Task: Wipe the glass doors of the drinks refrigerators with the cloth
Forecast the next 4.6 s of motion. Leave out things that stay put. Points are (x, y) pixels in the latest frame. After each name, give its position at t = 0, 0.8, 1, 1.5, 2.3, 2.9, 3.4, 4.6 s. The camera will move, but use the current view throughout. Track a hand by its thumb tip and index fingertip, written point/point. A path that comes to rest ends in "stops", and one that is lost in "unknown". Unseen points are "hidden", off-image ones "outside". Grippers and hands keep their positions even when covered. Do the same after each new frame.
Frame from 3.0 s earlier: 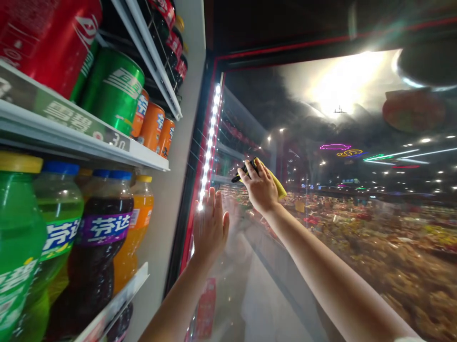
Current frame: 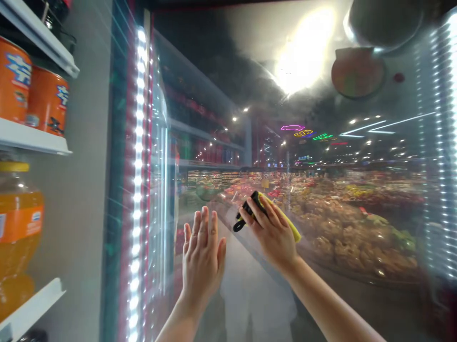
yellow and black cleaning cloth: (268, 216) (297, 192) (302, 209) (309, 200) (356, 191) (377, 197) (379, 200) (394, 233)
left hand: (221, 239)/(215, 215) (269, 209)/(265, 185) (277, 221)/(278, 199) (288, 214)/(289, 192) (343, 213)/(350, 192) (366, 217)/(372, 199) (368, 224)/(372, 210) unknown
right hand: (253, 224)/(240, 209) (279, 199)/(271, 178) (283, 219)/(273, 200) (293, 211)/(282, 193) (348, 207)/(338, 188) (372, 212)/(362, 190) (371, 217)/(365, 196) (390, 242)/(391, 221)

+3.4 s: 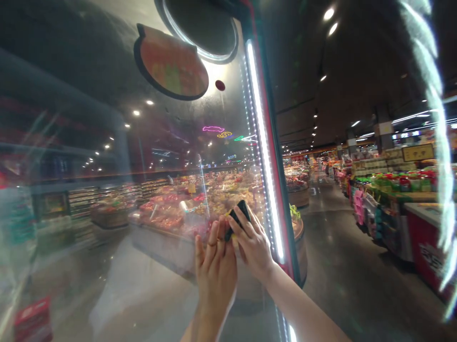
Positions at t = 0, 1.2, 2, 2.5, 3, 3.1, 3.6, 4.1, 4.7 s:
yellow and black cleaning cloth: (241, 217) (259, 242) (244, 233) (231, 244) (216, 248) (209, 260) (190, 267) (179, 262) (137, 291)
right hand: (237, 236)/(227, 216) (258, 251)/(255, 231) (243, 249)/(239, 228) (227, 258)/(218, 240) (213, 259)/(202, 240) (204, 275)/(190, 258) (184, 282)/(166, 263) (170, 282)/(152, 261) (125, 317)/(94, 300)

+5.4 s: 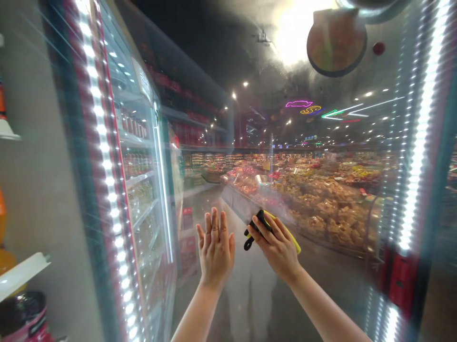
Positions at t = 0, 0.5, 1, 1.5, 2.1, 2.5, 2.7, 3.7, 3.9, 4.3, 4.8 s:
yellow and black cleaning cloth: (271, 230) (248, 224) (232, 212) (219, 205) (207, 209) (198, 212) (187, 224) (157, 206) (170, 235) (160, 228) (169, 234)
left hand: (229, 233)/(223, 215) (215, 235)/(208, 216) (201, 238)/(190, 219) (184, 241)/(170, 222) (171, 244)/(155, 225) (153, 253)/(135, 233) (150, 257)/(131, 238) (133, 265)/(109, 248) (130, 270)/(108, 251) (126, 275)/(104, 256) (135, 270)/(115, 250)
right hand: (259, 235)/(246, 225) (237, 230)/(224, 219) (222, 220)/(209, 208) (209, 212)/(196, 199) (194, 217)/(180, 204) (185, 220)/(171, 208) (171, 234)/(156, 223) (134, 216)/(124, 205) (147, 244)/(133, 234) (137, 240)/(125, 227) (146, 246)/(136, 232)

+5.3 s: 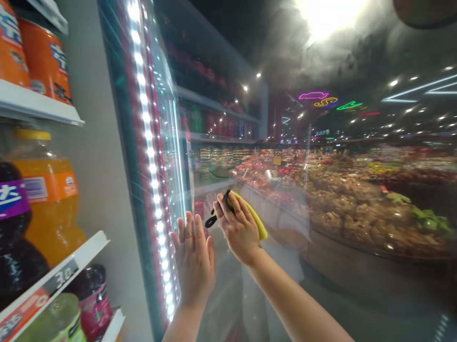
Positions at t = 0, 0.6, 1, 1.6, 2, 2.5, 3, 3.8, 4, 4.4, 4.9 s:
yellow and black cleaning cloth: (240, 215) (280, 226) (313, 221) (350, 215) (389, 218) (409, 214) (415, 218) (399, 246) (400, 223) (387, 231) (354, 233)
left hand: (210, 239)/(198, 219) (249, 245)/(247, 225) (272, 243)/(274, 223) (305, 240)/(305, 218) (305, 237)/(303, 214) (342, 244)/(354, 221) (339, 238)/(349, 216) (342, 237)/(345, 214) (340, 236)/(345, 213) (334, 241)/(335, 219) (304, 248)/(302, 225)
right hand: (223, 221)/(215, 206) (267, 230)/(257, 215) (304, 225)/(295, 205) (339, 220)/(337, 198) (379, 233)/(379, 210) (403, 231)/(401, 206) (409, 231)/(408, 209) (395, 252)/(389, 232) (391, 237)/(393, 217) (376, 241)/(375, 222) (347, 243)/(343, 226)

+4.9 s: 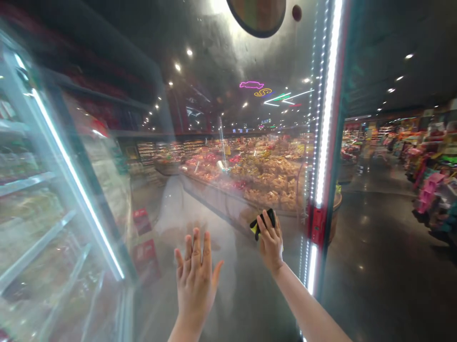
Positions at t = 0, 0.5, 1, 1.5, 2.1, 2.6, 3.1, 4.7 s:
yellow and black cleaning cloth: (264, 224) (234, 242) (199, 268) (155, 278) (130, 264) (101, 291) (86, 324) outside
left hand: (219, 256)/(208, 237) (181, 281)/(158, 264) (132, 322)/(89, 315) (121, 319)/(75, 312) (135, 297)/(99, 285) (126, 312)/(79, 308) outside/(71, 335) outside
right hand: (261, 234)/(254, 221) (229, 248)/(216, 239) (189, 274)/(168, 271) (137, 293)/(106, 293) (121, 284)/(97, 278) (102, 318)/(73, 316) outside outside

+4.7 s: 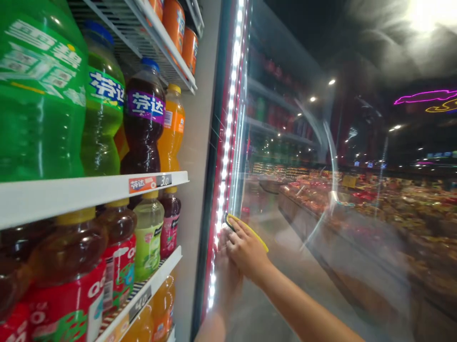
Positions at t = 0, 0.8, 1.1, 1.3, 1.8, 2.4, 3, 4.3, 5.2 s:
yellow and black cleaning cloth: (246, 232) (261, 135) (257, 133) (286, 141) (339, 153) (420, 159) outside outside hidden
left hand: (236, 253)/(234, 233) (246, 163)/(252, 144) (245, 154)/(247, 134) (275, 168)/(276, 141) (318, 177)/(323, 150) (387, 176)/(384, 141) (440, 186)/(443, 143) outside unknown
right hand: (229, 240)/(212, 229) (251, 147)/(244, 144) (243, 142)/(236, 135) (275, 158)/(266, 141) (329, 173)/(316, 151) (409, 176)/(380, 148) outside outside outside

